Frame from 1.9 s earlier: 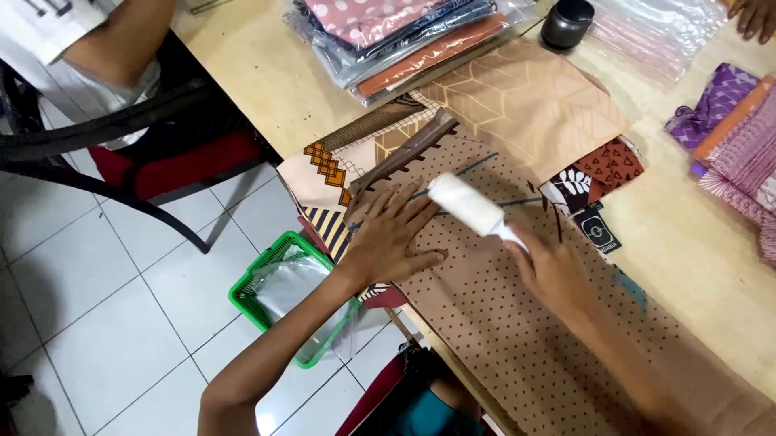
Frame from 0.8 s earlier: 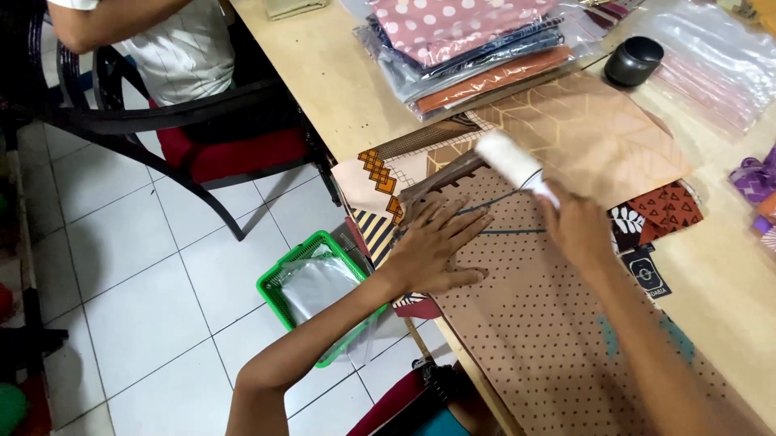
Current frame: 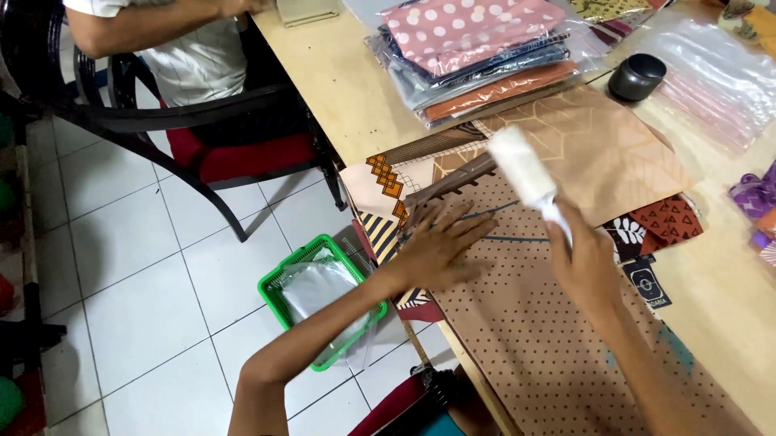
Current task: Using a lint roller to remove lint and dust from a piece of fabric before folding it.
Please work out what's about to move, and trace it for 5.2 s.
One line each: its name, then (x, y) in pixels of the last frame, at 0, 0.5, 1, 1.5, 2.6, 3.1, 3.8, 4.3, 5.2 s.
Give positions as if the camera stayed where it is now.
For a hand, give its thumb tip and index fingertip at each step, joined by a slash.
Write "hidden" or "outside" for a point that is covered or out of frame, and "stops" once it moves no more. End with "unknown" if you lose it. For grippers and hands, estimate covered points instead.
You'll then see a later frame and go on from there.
white lint roller: (527, 176) (461, 270) (483, 270) (487, 269) (521, 279) (462, 359) (603, 260) (621, 256) (459, 396)
left hand: (488, 271)/(496, 222) (502, 216)/(524, 197) (499, 215)/(522, 194) (498, 217)/(520, 197) (520, 215)/(540, 190) (517, 251)/(538, 221) (542, 284)/(557, 222) (545, 288)/(566, 215) (551, 267)/(567, 216)
right hand: (546, 224)/(548, 206) (489, 320)/(492, 295) (516, 324)/(513, 290) (518, 324)/(519, 292) (555, 344)/(560, 309) (505, 418)/(499, 377) (620, 306)/(627, 296) (634, 309)/(635, 295) outside/(500, 409)

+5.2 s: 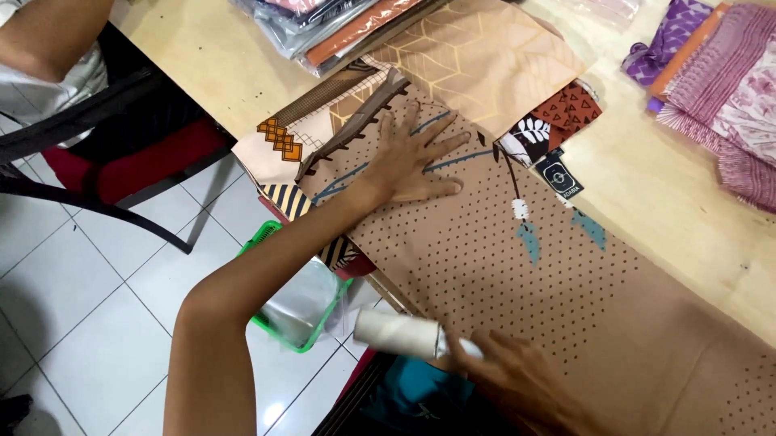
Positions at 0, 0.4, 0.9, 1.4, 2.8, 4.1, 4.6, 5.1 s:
white lint roller: (409, 337) (438, 285) (488, 298) (463, 337) (533, 429) hidden outside (671, 430)
brown polka-dot scarf: (564, 297) (564, 297) (564, 297) (564, 297) (603, 333) (606, 330) (611, 337) (603, 332)
left hand: (462, 188)/(469, 132) (463, 189)/(469, 132) (469, 191)/(483, 138) (480, 250)/(500, 204) (387, 259)/(402, 269) (346, 202)/(351, 205) (355, 225)/(340, 195) (434, 243)/(426, 176)
right hand: (469, 371)/(445, 337) (487, 330)/(476, 299) (533, 354)/(523, 313) (510, 408)/(502, 358) outside unknown

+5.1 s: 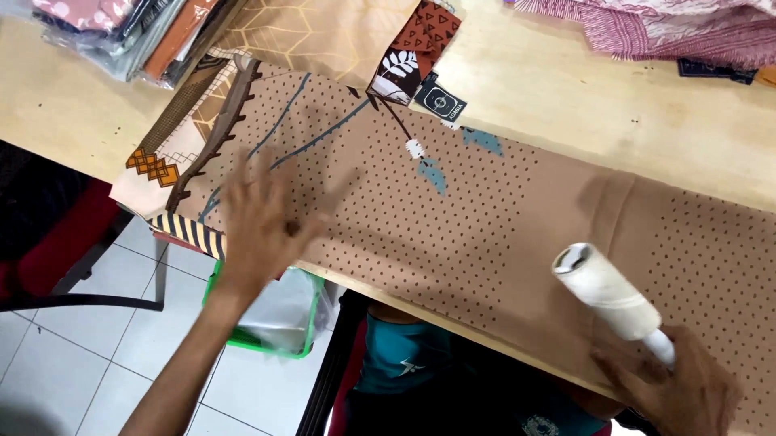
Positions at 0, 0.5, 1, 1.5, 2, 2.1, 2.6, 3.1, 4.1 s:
white lint roller: (615, 299) (490, 297) (419, 318) (415, 280) (475, 363) (471, 349) (451, 310) (550, 343) (580, 357)
left hand: (323, 216)/(285, 153) (351, 242)/(344, 164) (354, 247)/(347, 172) (353, 249)/(347, 172) (371, 240)/(370, 161) (395, 242)/(410, 189) (419, 263)/(432, 211) stops
right hand: (599, 358)/(660, 341) (533, 330)/(545, 304) (461, 319)/(467, 302) (455, 280)/(453, 268) (512, 420)/(505, 381) (487, 414)/(493, 406) (447, 377)/(446, 372) (531, 411)/(524, 411) (568, 427)/(570, 414)

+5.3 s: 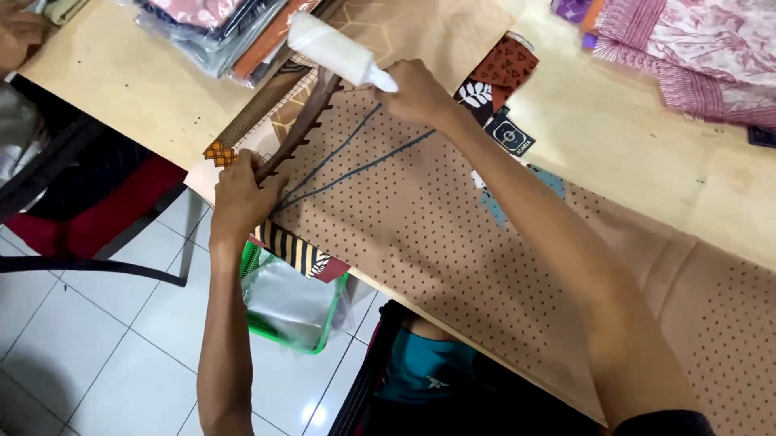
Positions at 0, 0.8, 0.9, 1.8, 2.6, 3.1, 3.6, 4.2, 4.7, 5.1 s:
white lint roller: (338, 53) (325, 31) (349, 25) (340, 35) (348, 19) (445, 15) outside outside outside outside
brown polka-dot scarf: (527, 272) (514, 258) (514, 258) (516, 259) (509, 259) (554, 292) (554, 292) (554, 292) (552, 306) (551, 301)
left hand: (283, 176)/(265, 176) (277, 156)/(262, 168) (281, 153)/(263, 164) (294, 169)/(286, 165) (280, 179)/(279, 176) (373, 169)/(352, 113) (670, 380)/(752, 301) (636, 322)/(684, 243) outside outside
right hand: (377, 92)/(374, 89) (357, 80)/(344, 66) (363, 76)/(359, 52) (363, 88)/(355, 74) (361, 83)/(359, 73) (438, 74)/(446, 79) outside outside outside outside

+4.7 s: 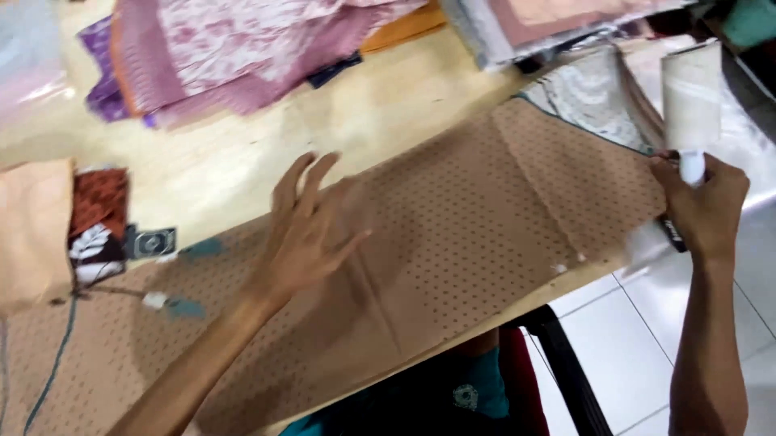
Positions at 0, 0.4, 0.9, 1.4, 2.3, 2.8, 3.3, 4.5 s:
white lint roller: (691, 107) (706, 113) (662, 123) (665, 110) (541, 180) (478, 221) (551, 200) (572, 204)
brown polka-dot scarf: (370, 279) (373, 272) (395, 252) (383, 256) (335, 289) (324, 299) (328, 303) (322, 292)
left hand: (375, 232)/(365, 176) (563, 114)/(592, 73) (549, 87)/(583, 65) (543, 52)/(555, 65) (427, 137)/(439, 130) (379, 159)/(391, 167) (392, 196)/(423, 180) (470, 232)/(475, 147)
right hand: (651, 162)/(656, 162) (650, 166)/(693, 160) (626, 170)/(639, 171) (634, 163)/(641, 162) (536, 245)/(542, 232) (494, 275)/(495, 251) (541, 264)/(545, 247) (582, 251)/(595, 249)

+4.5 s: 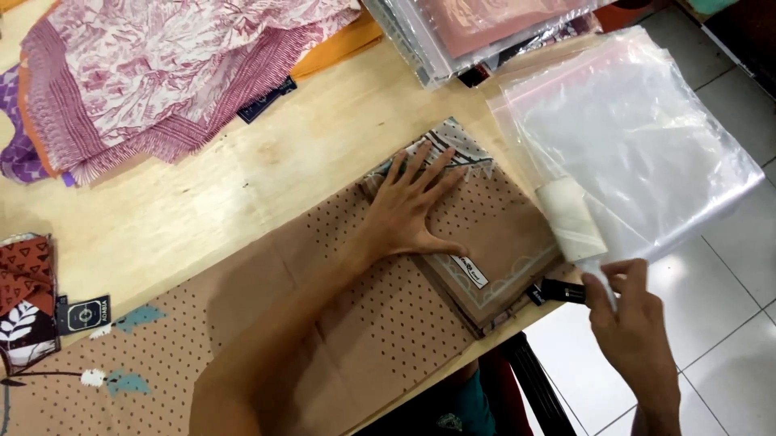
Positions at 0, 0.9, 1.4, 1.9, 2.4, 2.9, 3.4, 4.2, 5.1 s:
white lint roller: (576, 226) (427, 182) (477, 136) (478, 134) (500, 116) (441, 174) (388, 250) (527, 152) (552, 234)
left hand: (462, 260)/(467, 166) (410, 224)/(387, 169) (412, 230)/(386, 166) (411, 230)/(385, 167) (411, 231)/(384, 167) (425, 102)/(443, 90) (466, 176)/(498, 152) (469, 177)/(477, 137) (471, 177)/(480, 137)
right hand: (586, 281)/(601, 277) (450, 217)/(459, 202) (487, 183)/(500, 176) (488, 174)/(501, 170) (508, 157)/(522, 154) (459, 215)/(473, 205) (424, 281)/(418, 269) (562, 180)/(559, 156) (597, 246)/(592, 232)

